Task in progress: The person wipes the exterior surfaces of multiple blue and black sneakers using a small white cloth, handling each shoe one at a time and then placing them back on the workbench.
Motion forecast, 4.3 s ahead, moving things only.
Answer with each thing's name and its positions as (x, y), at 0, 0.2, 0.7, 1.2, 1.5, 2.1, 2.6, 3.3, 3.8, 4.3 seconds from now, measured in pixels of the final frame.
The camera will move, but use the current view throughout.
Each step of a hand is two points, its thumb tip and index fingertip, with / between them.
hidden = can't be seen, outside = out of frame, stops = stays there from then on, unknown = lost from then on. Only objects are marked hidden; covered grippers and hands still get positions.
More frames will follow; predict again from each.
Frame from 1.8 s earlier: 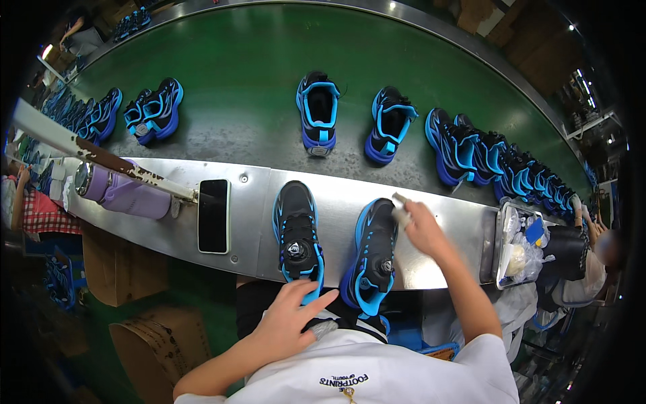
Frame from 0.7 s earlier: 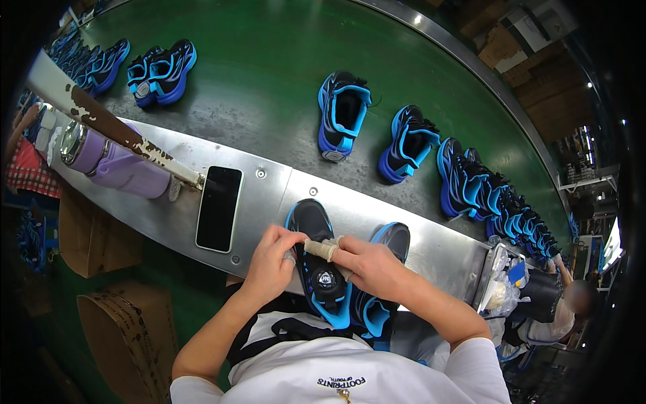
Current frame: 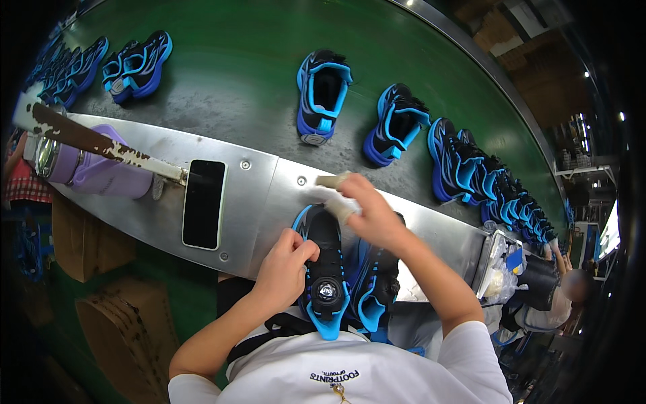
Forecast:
blue and black sneaker: (324, 271) (337, 275) (324, 276) (323, 274) (344, 279) (437, 313) (438, 317) (414, 318) (431, 307) (448, 297)
left hand: (294, 265)/(313, 259) (301, 263)/(317, 262) (287, 302)/(313, 286) (295, 308)/(305, 298) (303, 318)/(318, 303) (392, 338)/(401, 323) (394, 341)/(402, 322) (384, 337)/(389, 325) (402, 312)/(386, 303) (420, 309)/(408, 299)
right hand: (331, 211)/(318, 188) (321, 236)/(305, 215) (318, 234)/(302, 222) (317, 239)/(301, 229) (335, 229)/(323, 219) (421, 322)/(409, 313) (417, 323)/(410, 312) (389, 321)/(390, 302) (401, 324)/(416, 285) (417, 314)/(429, 282)

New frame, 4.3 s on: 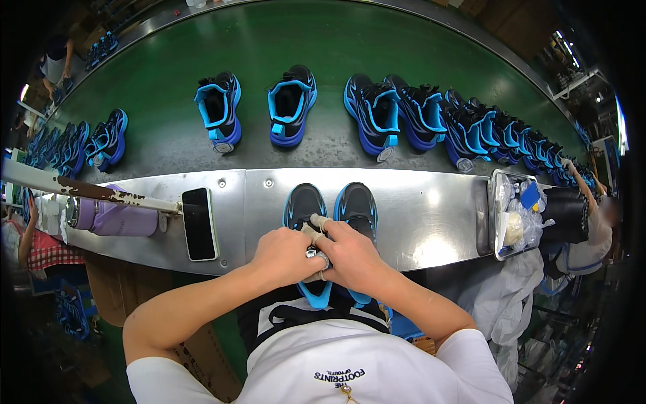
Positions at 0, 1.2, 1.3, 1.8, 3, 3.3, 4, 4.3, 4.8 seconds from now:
blue and black sneaker: (308, 242) (296, 252) (297, 247) (277, 237) (178, 96) (172, 116) stops
blue and black sneaker: (355, 239) (355, 239) (347, 247) (326, 245) (213, 96) (200, 105) stops
blue and black sneaker: (219, 111) (219, 111) (219, 111) (219, 111) (318, 64) (256, 150) (244, 220) (238, 214) (238, 221)
blue and black sneaker: (291, 106) (291, 106) (291, 106) (291, 106) (363, 82) (310, 162) (310, 239) (299, 236) (300, 236)
left hand: (315, 266)/(303, 258) (309, 342)/(323, 313) (324, 328)/(341, 298) (290, 326)/(294, 303) (187, 115)/(187, 98) (259, 166)/(254, 125) (219, 233)/(226, 198) (225, 237)/(235, 199) (218, 244)/(234, 220)
right hand: (316, 274)/(311, 234) (376, 248)/(367, 237) (365, 272)/(354, 248) (331, 259)/(323, 230) (323, 85)/(335, 73) (283, 206)/(280, 181) (296, 236)/(295, 205) (272, 266)/(251, 207) (284, 266)/(256, 231)

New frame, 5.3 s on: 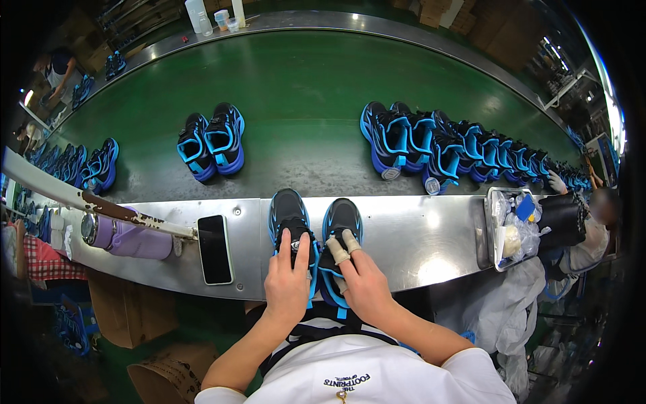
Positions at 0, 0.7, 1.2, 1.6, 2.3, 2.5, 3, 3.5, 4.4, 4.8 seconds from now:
blue and black sneaker: (341, 252) (339, 263) (347, 263) (340, 260) (333, 260) (334, 262) (337, 262) (341, 264) (350, 264) (356, 254)
left hand: (295, 267)/(304, 236) (313, 284)/(317, 263) (308, 260)/(318, 245) (305, 255)/(313, 241) (319, 300)/(310, 247) (320, 298)/(306, 247) (294, 256)/(304, 237) (304, 258)/(311, 234) (341, 314)/(344, 304) (343, 297)/(344, 287)
right hand: (348, 273)/(335, 244) (333, 296)/(331, 275) (348, 282)/(342, 262) (345, 298)/(332, 279) (342, 294)/(326, 279) (345, 298)/(329, 285) (344, 278)/(336, 260) (345, 283)/(337, 269) (356, 283)/(350, 265) (363, 266)/(355, 250)

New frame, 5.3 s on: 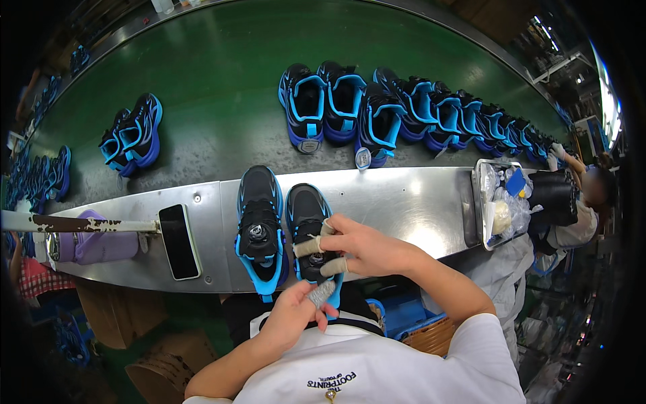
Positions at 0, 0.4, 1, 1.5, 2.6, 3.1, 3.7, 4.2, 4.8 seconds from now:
blue and black sneaker: (261, 230) (261, 230) (261, 230) (261, 230) (267, 237) (278, 232) (276, 234) (270, 237) (269, 236)
left hand: (324, 295)/(333, 290) (326, 286)/(337, 284) (320, 283)/(331, 278) (324, 287)/(336, 281) (261, 242)/(260, 211) (271, 228)/(272, 201) (268, 238)/(275, 209) (266, 232)/(262, 218) (260, 230)/(264, 218)
right hand: (324, 268)/(314, 248) (330, 268)/(320, 248) (320, 263)/(305, 249) (333, 267)/(313, 257) (234, 169)/(232, 147) (246, 164)/(243, 142) (239, 166)/(237, 145) (232, 168)/(231, 149) (234, 169)/(232, 154)

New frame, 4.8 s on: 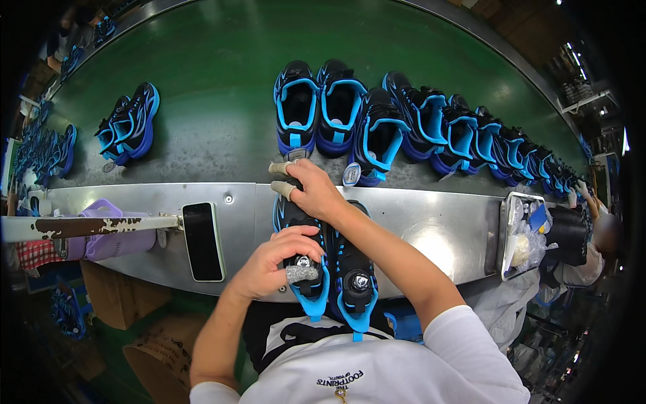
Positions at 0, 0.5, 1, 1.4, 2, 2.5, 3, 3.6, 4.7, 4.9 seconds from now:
blue and black sneaker: (302, 252) (317, 246) (221, 184) (202, 85) (157, 123) stops
blue and black sneaker: (354, 267) (364, 267) (297, 206) (259, 89) (197, 120) stops
blue and black sneaker: (296, 108) (296, 108) (296, 108) (296, 108) (313, 199) (317, 269) (319, 267) (319, 282) (334, 294) (335, 295)
blue and black sneaker: (339, 107) (339, 107) (339, 107) (339, 107) (363, 207) (370, 264) (371, 276) (366, 290) (376, 302) (375, 302)
blue and black sneaker: (376, 137) (376, 137) (405, 122) (398, 127) (469, 242) (464, 239) stops
blue and black sneaker: (416, 114) (416, 114) (416, 114) (424, 109) (499, 233) stops
left hand: (311, 265)/(317, 253) (355, 344)/(367, 325) (302, 280)/(295, 243) (253, 104)/(264, 84) (385, 287)/(380, 266) (327, 324)/(339, 303) (327, 318)/(357, 305) (346, 346)/(365, 321) (349, 335)/(364, 308) (352, 337)/(372, 309)
right hand: (282, 186)/(279, 167) (384, 170)/(398, 133) (434, 167)/(439, 143) (436, 162)/(435, 142) (495, 302)/(505, 285) (396, 306)/(397, 280) (395, 321)/(396, 289) (367, 373)/(373, 342) (406, 359)/(399, 345) (403, 354)/(394, 336)

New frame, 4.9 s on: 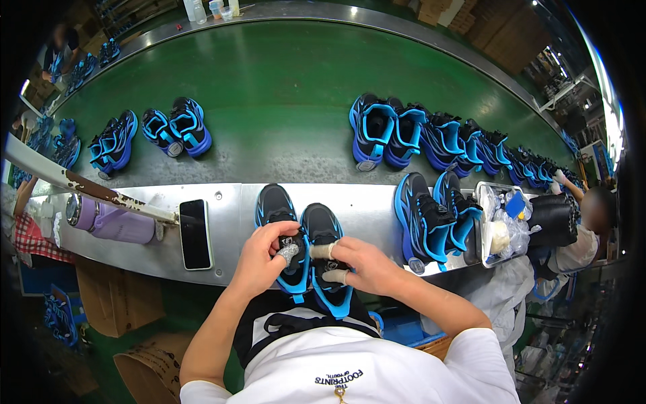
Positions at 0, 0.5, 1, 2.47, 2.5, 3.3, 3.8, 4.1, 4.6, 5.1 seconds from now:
blue and black sneaker: (283, 240) (284, 235) (286, 236) (320, 220) (320, 220) (307, 215) (306, 216) (299, 212) (298, 226) (275, 190)
blue and black sneaker: (327, 260) (328, 257) (330, 259) (342, 249) (342, 249) (342, 249) (342, 249) (342, 249) (342, 249) (311, 212)
left hand: (284, 255)/(295, 226) (290, 251)/(298, 221) (289, 246)/(293, 222) (344, 271)/(348, 270) (333, 259)/(335, 253) (322, 229)/(314, 208) (311, 228)/(304, 206) (305, 223)/(301, 207) (309, 250)/(314, 231) (292, 242)/(302, 221)
right hand: (332, 277)/(317, 253) (332, 278)/(316, 247) (333, 276)/(322, 251) (364, 227)/(364, 197) (363, 218)/(363, 190) (284, 179)/(283, 165) (285, 174)/(282, 165) (279, 170)/(275, 164) (285, 175)/(282, 168) (357, 165)/(347, 160)

